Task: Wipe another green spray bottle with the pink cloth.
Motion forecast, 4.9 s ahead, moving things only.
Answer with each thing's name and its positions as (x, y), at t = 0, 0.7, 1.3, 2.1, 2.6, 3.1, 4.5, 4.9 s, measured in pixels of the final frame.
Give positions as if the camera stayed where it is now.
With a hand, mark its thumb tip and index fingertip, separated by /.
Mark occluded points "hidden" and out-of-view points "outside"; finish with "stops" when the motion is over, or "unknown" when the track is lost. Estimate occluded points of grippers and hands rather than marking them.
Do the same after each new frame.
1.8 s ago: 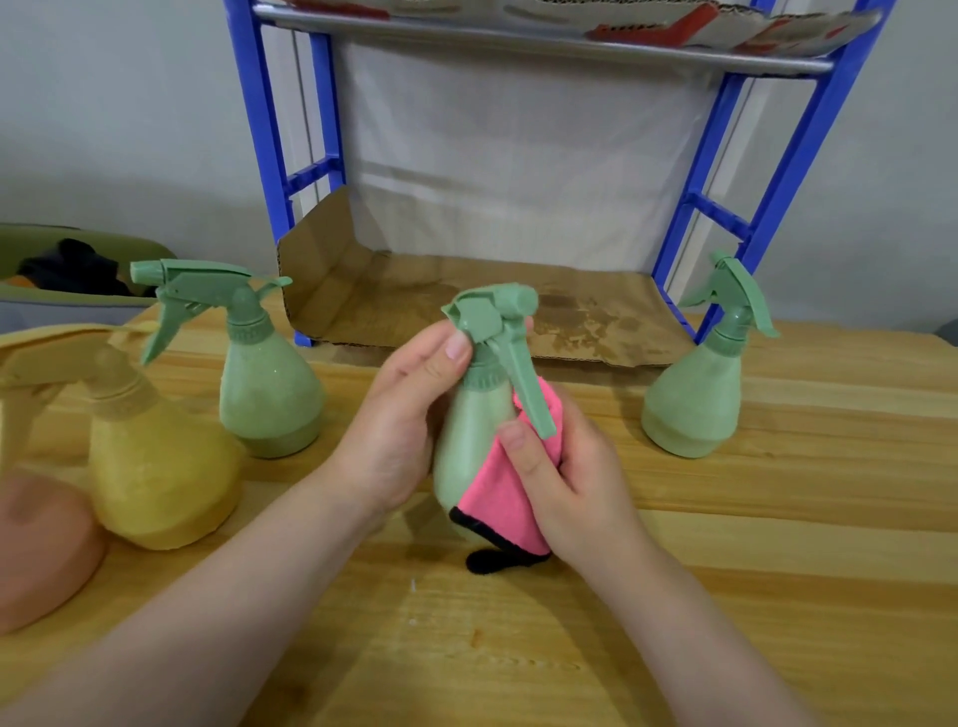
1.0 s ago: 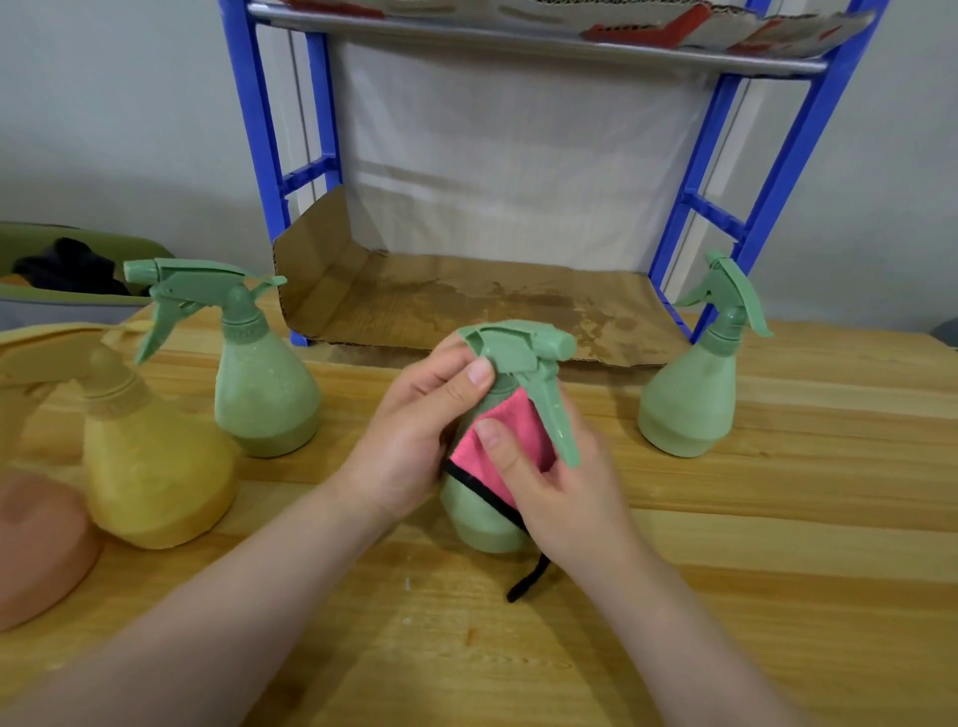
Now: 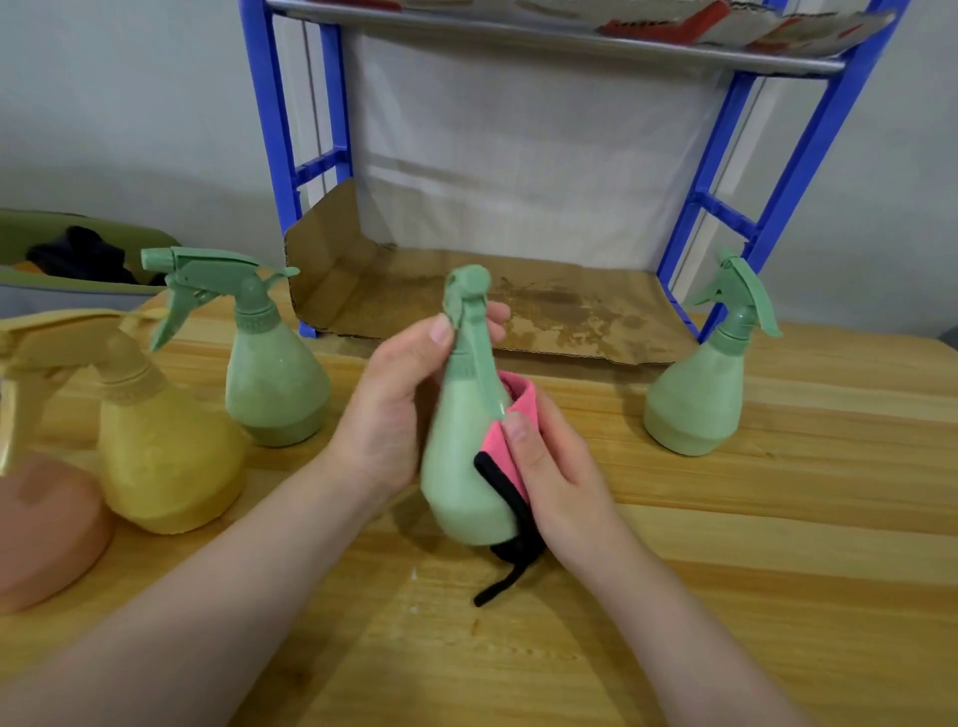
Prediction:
green spray bottle: (469, 420) (507, 456) (472, 395) (484, 432) (515, 426) (483, 385) (526, 422) (507, 392)
pink cloth with black trim: (509, 450) (536, 449) (516, 428) (511, 452) (530, 434) (516, 424) (540, 433) (519, 429)
left hand: (450, 324)/(498, 340) (555, 404)/(572, 367) (461, 316)/(489, 296) (499, 344)/(539, 334) (521, 354)/(550, 356) (439, 301)/(502, 303) (545, 374)/(564, 354) (528, 379)/(541, 347)
right hand: (498, 404)/(482, 371) (500, 413)/(506, 386) (494, 418)/(507, 359) (501, 415)/(487, 365) (525, 392)/(526, 376) (496, 411)/(520, 358) (528, 391)/(542, 358) (484, 420)/(521, 363)

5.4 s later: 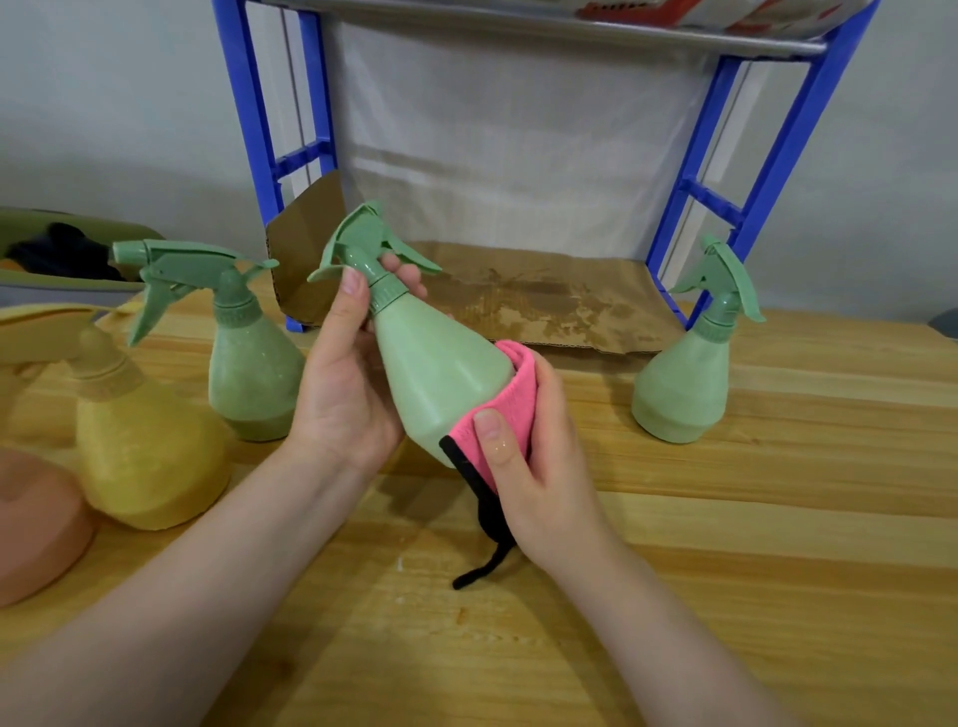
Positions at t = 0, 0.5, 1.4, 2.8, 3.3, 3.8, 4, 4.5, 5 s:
green spray bottle: (428, 348) (484, 430) (458, 379) (510, 398) (459, 359) (435, 340) (447, 365) (468, 436) (479, 402)
pink cloth with black trim: (501, 420) (497, 449) (492, 426) (506, 460) (516, 408) (500, 444) (512, 439) (493, 468) (496, 447)
left hand: (366, 271)/(409, 266) (510, 362)/(535, 355) (417, 291)/(475, 298) (529, 389)/(541, 353) (435, 303)/(449, 279) (371, 258)/(404, 246) (413, 278)/(448, 269) (520, 356)/(533, 359) (475, 334)/(510, 340)
right hand: (477, 403)/(497, 344) (476, 406)/(477, 354) (464, 414)/(490, 356) (490, 400)/(511, 351) (491, 396)/(513, 346) (509, 388)/(512, 345) (509, 394)/(493, 353) (484, 400)/(472, 366) (480, 398)/(484, 358)

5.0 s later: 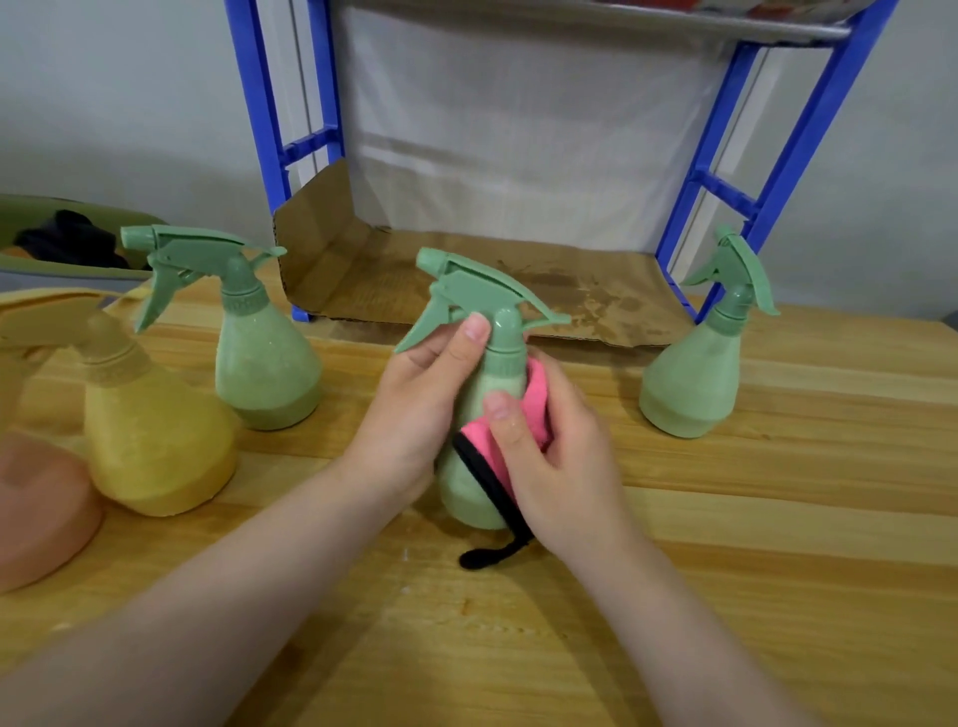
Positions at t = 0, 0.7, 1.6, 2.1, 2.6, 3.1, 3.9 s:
green spray bottle: (486, 393) (475, 389) (488, 439) (512, 440) (510, 393) (498, 382) (500, 446)
pink cloth with black trim: (503, 438) (534, 409) (571, 386) (589, 396) (565, 431) (573, 455) (616, 471)
left hand: (484, 323)/(519, 330) (489, 316)/(495, 304) (560, 403)/(562, 351) (577, 430)/(575, 382) (527, 405)/(520, 381) (533, 374)/(524, 334) (526, 402)/(561, 358)
right hand: (488, 388)/(491, 348) (522, 370)/(501, 345) (559, 353)/(565, 317) (635, 317)/(594, 371) (585, 337)/(577, 403) (569, 332)/(527, 374) (577, 361)/(607, 383)

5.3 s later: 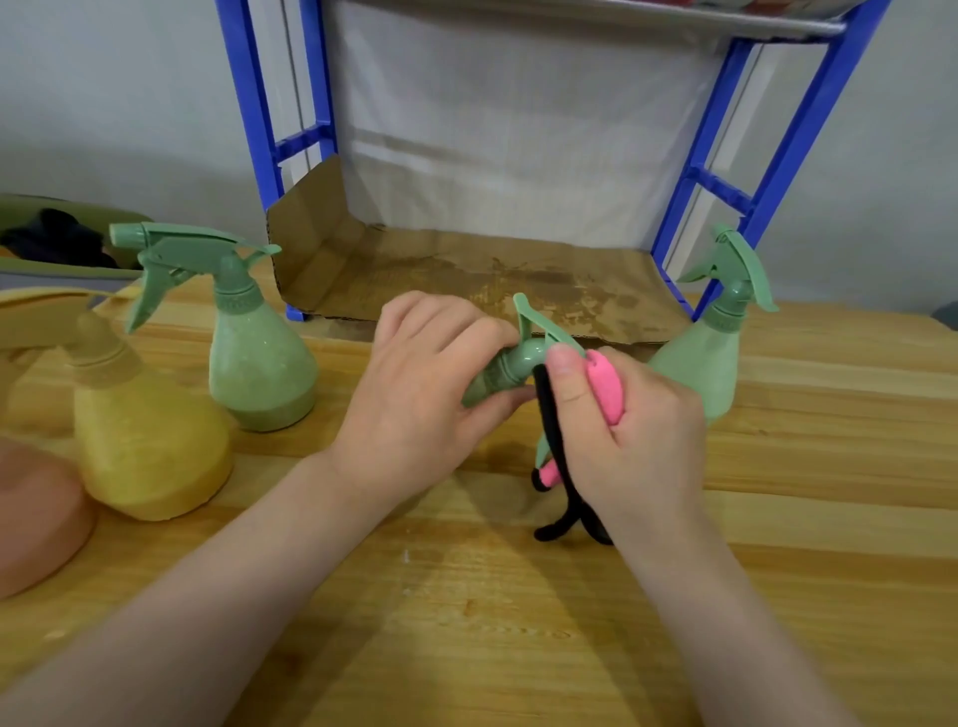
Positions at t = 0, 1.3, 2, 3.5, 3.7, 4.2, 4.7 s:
green spray bottle: (494, 375) (497, 419) (488, 389) (505, 350) (510, 344) (586, 356) (586, 328)
pink cloth with black trim: (581, 420) (606, 450) (590, 442) (511, 510) (519, 498) (580, 482) (669, 405)
left hand: (530, 384)/(504, 349) (519, 364)/(524, 346) (488, 318)/(500, 313) (519, 307)/(507, 284) (488, 272)/(512, 267) (518, 257)/(550, 271) (509, 241)/(541, 254)
right hand: (559, 345)/(570, 418) (533, 357)/(568, 414) (564, 330)/(560, 431) (547, 423)/(542, 397) (595, 367)/(537, 371) (664, 381)/(608, 368) (735, 308)/(665, 344)

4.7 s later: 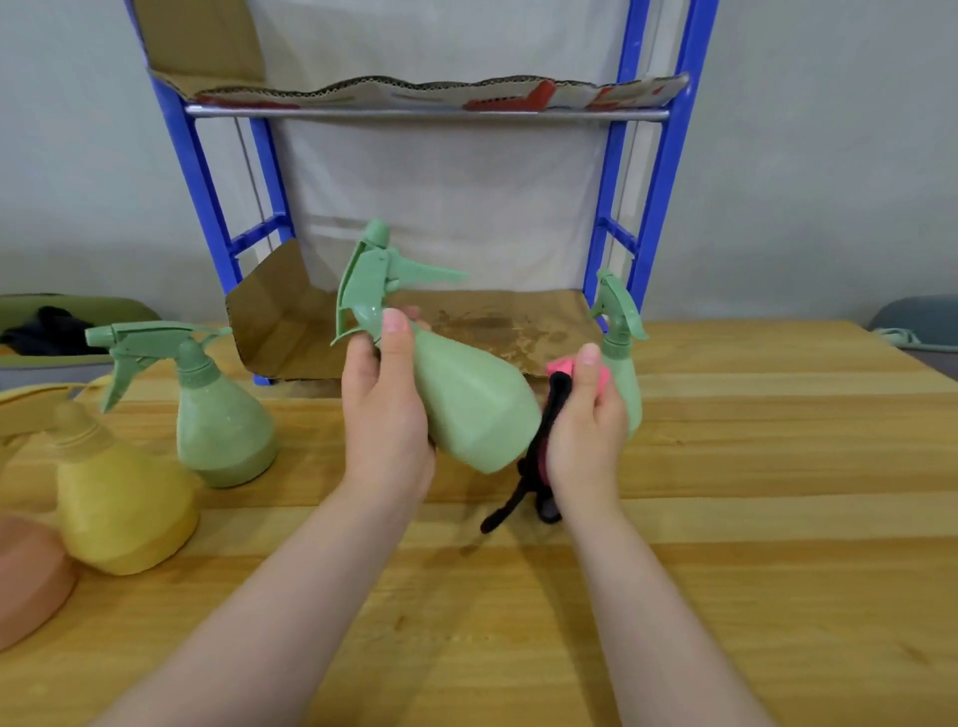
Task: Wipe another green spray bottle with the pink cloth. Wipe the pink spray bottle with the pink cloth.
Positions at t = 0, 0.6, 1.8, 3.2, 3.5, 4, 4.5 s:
green spray bottle: (446, 375) (540, 373) (515, 382) stops
pink cloth with black trim: (554, 427) (623, 399) (464, 447) (281, 532) (317, 530) (455, 459) (416, 402)
pink spray bottle: (21, 576) (21, 576) (21, 576) outside outside (277, 473) (371, 415)
left hand: (393, 312)/(423, 319) (560, 325)/(548, 314) (363, 463)/(366, 423) outside outside (244, 391)/(261, 379) (355, 348)/(363, 344)
right hand: (592, 343)/(546, 377) (654, 334)/(637, 352) (432, 415)/(463, 396) (269, 471)/(274, 446) (303, 463)/(312, 436) (448, 388)/(455, 392) (404, 374)/(405, 377)

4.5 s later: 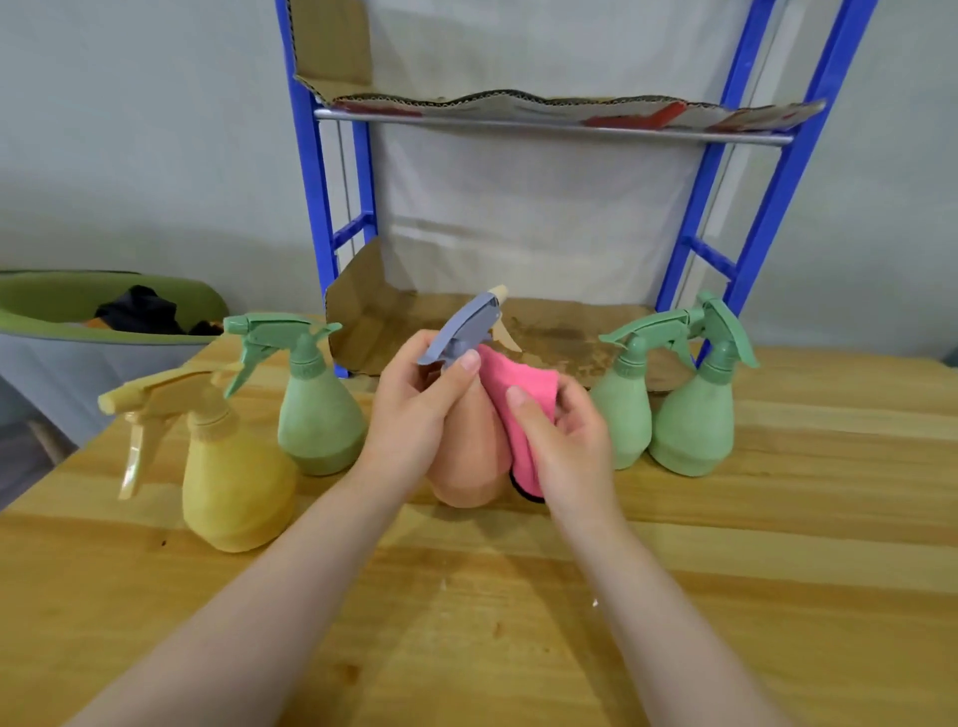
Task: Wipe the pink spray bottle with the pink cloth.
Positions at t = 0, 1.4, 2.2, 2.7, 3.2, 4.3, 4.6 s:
pink cloth with black trim: (524, 412) (482, 443) (484, 469) (483, 465) (494, 488) (516, 411) (499, 434)
pink spray bottle: (470, 420) (405, 387) (463, 469) (430, 425) (430, 433) (491, 426) (461, 407)
left hand: (474, 355)/(480, 351) (337, 324)/(365, 317) (487, 388)/(491, 416) (392, 340)/(426, 339) (397, 343)/(430, 332) (516, 401)/(515, 367) (443, 359)/(455, 346)
right hand: (514, 383)/(513, 386) (476, 431)/(497, 369) (479, 408)/(461, 386) (474, 424)/(452, 394) (488, 414)/(441, 413) (478, 407)/(493, 380) (475, 423)/(493, 375)

